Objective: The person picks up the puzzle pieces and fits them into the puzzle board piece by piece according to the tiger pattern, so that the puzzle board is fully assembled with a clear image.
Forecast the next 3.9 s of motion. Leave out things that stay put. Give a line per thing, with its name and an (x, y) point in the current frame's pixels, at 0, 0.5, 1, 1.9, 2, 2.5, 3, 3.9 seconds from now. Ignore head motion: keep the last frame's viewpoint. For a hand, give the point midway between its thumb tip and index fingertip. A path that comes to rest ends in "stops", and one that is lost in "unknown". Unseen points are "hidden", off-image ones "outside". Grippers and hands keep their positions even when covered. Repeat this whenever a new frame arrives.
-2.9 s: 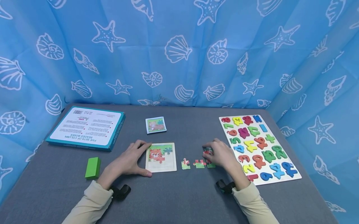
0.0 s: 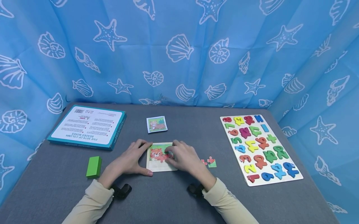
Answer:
light green corner jigsaw piece with tiger paw: (186, 164) (186, 164) (186, 164) (186, 164) (186, 162) (185, 164) (184, 163) (155, 165)
right hand: (168, 157) (168, 157) (169, 156) (184, 161) (184, 162) (186, 165) (185, 164) (157, 166)

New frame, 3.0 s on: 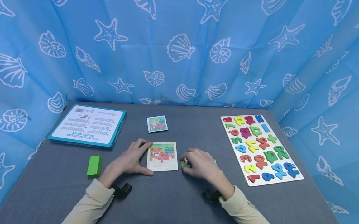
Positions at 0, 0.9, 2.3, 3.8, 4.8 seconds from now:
light green corner jigsaw piece with tiger paw: (185, 163) (155, 165) stops
right hand: (186, 164) (157, 166) (156, 167) (181, 164) (201, 165)

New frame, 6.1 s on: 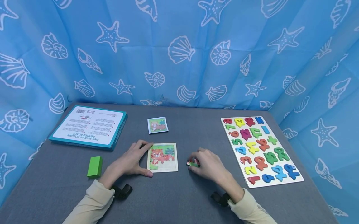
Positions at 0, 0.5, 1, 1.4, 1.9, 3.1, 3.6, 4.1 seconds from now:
green edge jigsaw piece with tiger legs: (193, 164) (177, 162) (163, 164) stops
right hand: (192, 164) (176, 163) (163, 166) (161, 165) (162, 167) (197, 161) (209, 163) (210, 165)

